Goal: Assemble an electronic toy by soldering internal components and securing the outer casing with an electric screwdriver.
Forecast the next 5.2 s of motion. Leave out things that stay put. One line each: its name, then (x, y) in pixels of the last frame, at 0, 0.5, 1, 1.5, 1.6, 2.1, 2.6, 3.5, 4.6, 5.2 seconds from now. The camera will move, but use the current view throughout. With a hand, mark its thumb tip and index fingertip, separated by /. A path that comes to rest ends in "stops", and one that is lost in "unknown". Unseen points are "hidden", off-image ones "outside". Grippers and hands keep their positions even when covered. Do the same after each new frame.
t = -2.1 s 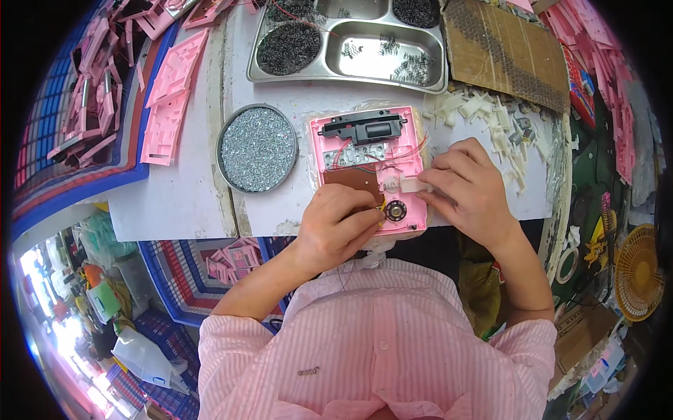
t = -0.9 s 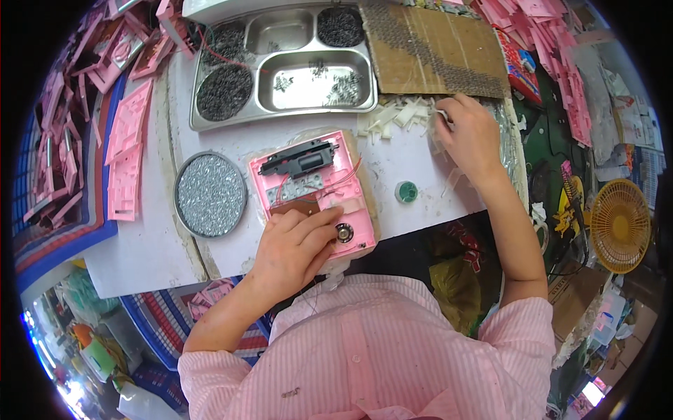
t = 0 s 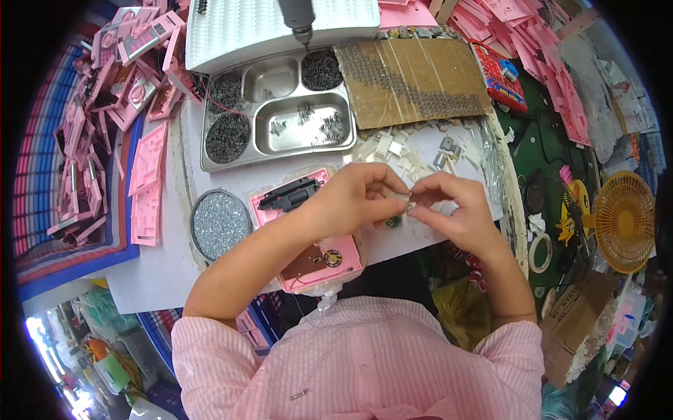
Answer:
small silver motor: (410, 204) (446, 182) (407, 214) (395, 215) (404, 211) (356, 256) (349, 268) (378, 227) (324, 210) (324, 209)
thin red wire: (327, 211) (327, 211) (327, 211) (327, 211) (327, 211) (327, 211) (327, 211) (338, 203) (299, 207) (277, 226)
left hand: (404, 201)/(405, 194) (399, 100)/(386, 95) (381, 157)/(382, 147) (334, 264)/(335, 255) (344, 270)/(341, 255) (353, 272)/(341, 247) (345, 274)/(334, 268) (330, 217)/(323, 207) (296, 221)/(290, 214) (277, 240)/(268, 233)
right hand: (412, 207)/(414, 187) (459, 190)/(456, 179) (412, 228)/(401, 202) (410, 225)/(396, 201) (409, 229)/(399, 198) (366, 272)/(354, 237) (359, 283)/(347, 249) (385, 235)/(378, 220) (340, 214)/(336, 200) (332, 224)/(331, 219)

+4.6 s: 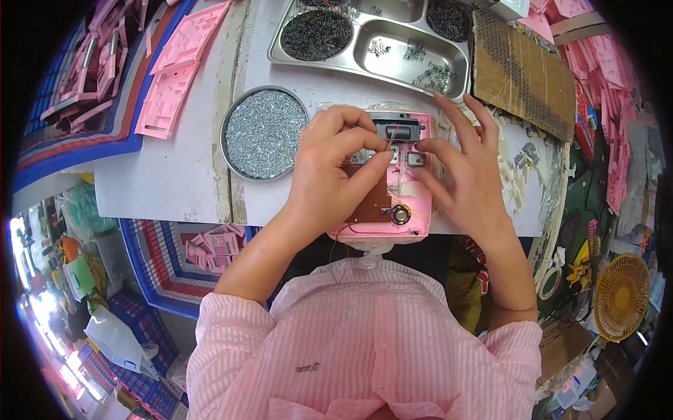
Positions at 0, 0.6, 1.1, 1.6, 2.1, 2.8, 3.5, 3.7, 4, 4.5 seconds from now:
black-handled soldering iron: (590, 260) (590, 260) (590, 260) (591, 274) (572, 288) (481, 227) (490, 226) (492, 226) (485, 221) (479, 218)
thin red wire: (390, 143) (349, 154) hidden hidden hidden (421, 165) (416, 165) (418, 164) hidden hidden
left hand: (379, 157)/(376, 147) (340, 170)/(336, 159) (409, 187)/(414, 179) (395, 177)/(398, 170) (409, 184)/(408, 178) (406, 171)/(410, 162) (407, 171)/(410, 161) stops
right hand: (425, 169)/(430, 154) (412, 177)/(419, 172) (429, 193)/(436, 186) (586, 273)/(585, 271) (576, 283)/(575, 280) (453, 222)/(473, 208) (465, 223)/(484, 208) (468, 221)/(486, 207) (459, 217)/(478, 202) (450, 212)/(469, 197)

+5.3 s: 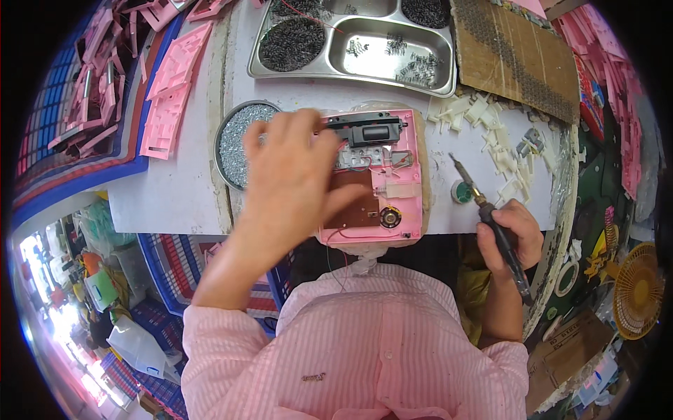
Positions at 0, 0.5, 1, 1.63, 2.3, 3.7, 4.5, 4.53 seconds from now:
black-handled soldering iron: (495, 229) (470, 184) (427, 155) (465, 211) (445, 208) (453, 197) (485, 216) (488, 217)
thin red wire: (389, 166) (373, 160) (378, 161) (374, 147) (368, 147) (363, 149) stops
left hand: (346, 177)/(337, 157) (376, 166)/(372, 163) (375, 172)/(372, 167) (362, 156)/(353, 157) (360, 155)/(350, 156) (362, 155)/(352, 153) stops
right hand: (475, 221)/(497, 210) (440, 186)/(457, 151) (385, 161)/(394, 112) (437, 211)/(455, 186) (416, 204)/(426, 190) (424, 193)/(428, 175) (463, 212)/(475, 192) (467, 212)/(479, 193)

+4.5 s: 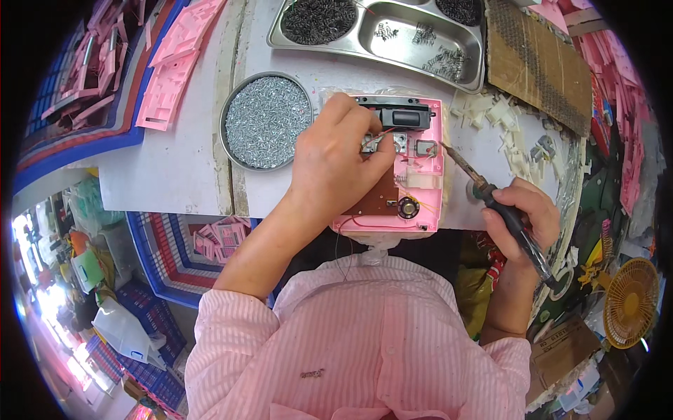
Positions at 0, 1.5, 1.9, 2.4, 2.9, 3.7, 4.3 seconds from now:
black-handled soldering iron: (506, 215) (442, 200) (500, 255) (484, 252) (495, 254) (485, 247) (499, 250)
left hand: (382, 138)/(373, 134) (411, 194)/(411, 187) (404, 197)/(409, 190) (399, 198)/(405, 190) (399, 205)/(411, 196) stops
right hand: (485, 209)/(501, 191) (424, 201)/(435, 179) (485, 257)/(491, 239) (463, 250)/(468, 231) (479, 255)/(485, 235) (467, 246)/(470, 227) (482, 251)/(486, 230)

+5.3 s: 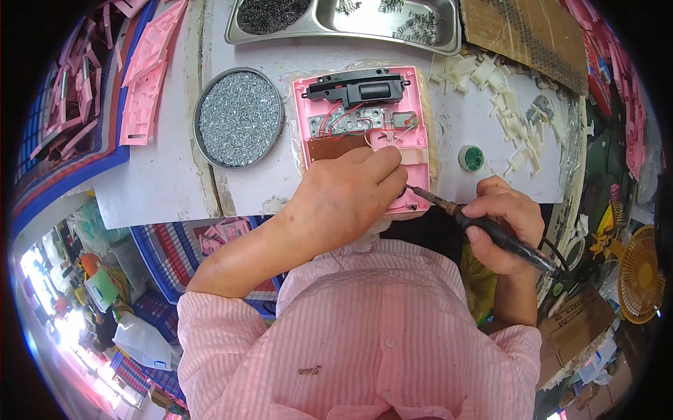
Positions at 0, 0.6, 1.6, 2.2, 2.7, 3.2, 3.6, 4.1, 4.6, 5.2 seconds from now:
black-handled soldering iron: (486, 227) (525, 225) (546, 215) (549, 216) (597, 256) (618, 293) (625, 239) stops
left hand: (379, 196)/(396, 178) (378, 198)/(397, 181) (349, 117)/(341, 107) (345, 116)/(341, 109) (374, 151)/(389, 131) (343, 131)/(362, 105) (359, 172)/(381, 124) (359, 190)/(393, 135) (357, 187)/(388, 137) (350, 183)/(384, 136)
right hand: (467, 230)/(468, 207) (515, 228)/(519, 203) (537, 217)/(540, 194) (538, 218)/(540, 196) (593, 259)/(597, 241) (618, 272)/(620, 268) (522, 231)/(531, 216) (408, 193)/(418, 170) (417, 127)/(428, 126) (405, 143)/(417, 130)

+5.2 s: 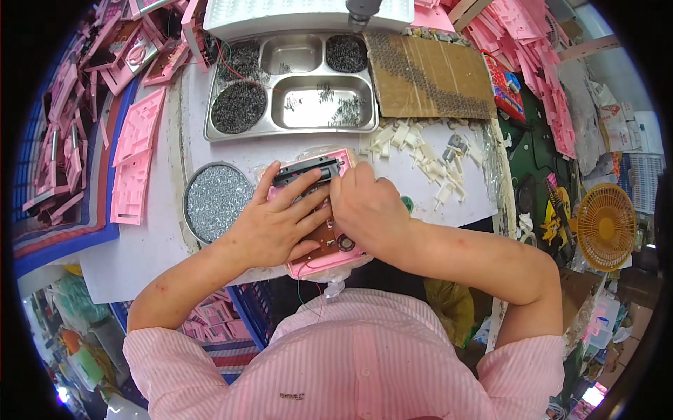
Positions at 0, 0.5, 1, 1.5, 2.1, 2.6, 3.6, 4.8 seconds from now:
pink plastic casing cover with handle: hidden hidden (519, 2) (469, 163) (457, 162) (457, 160) (305, 117) (243, 184)
left hand: (311, 248)/(329, 206) (318, 269)/(338, 214) (338, 253)/(343, 193) (342, 239)/(346, 191) (340, 239)/(349, 191) (342, 242)/(351, 190) (269, 153)/(208, 88) (260, 242)/(269, 191)

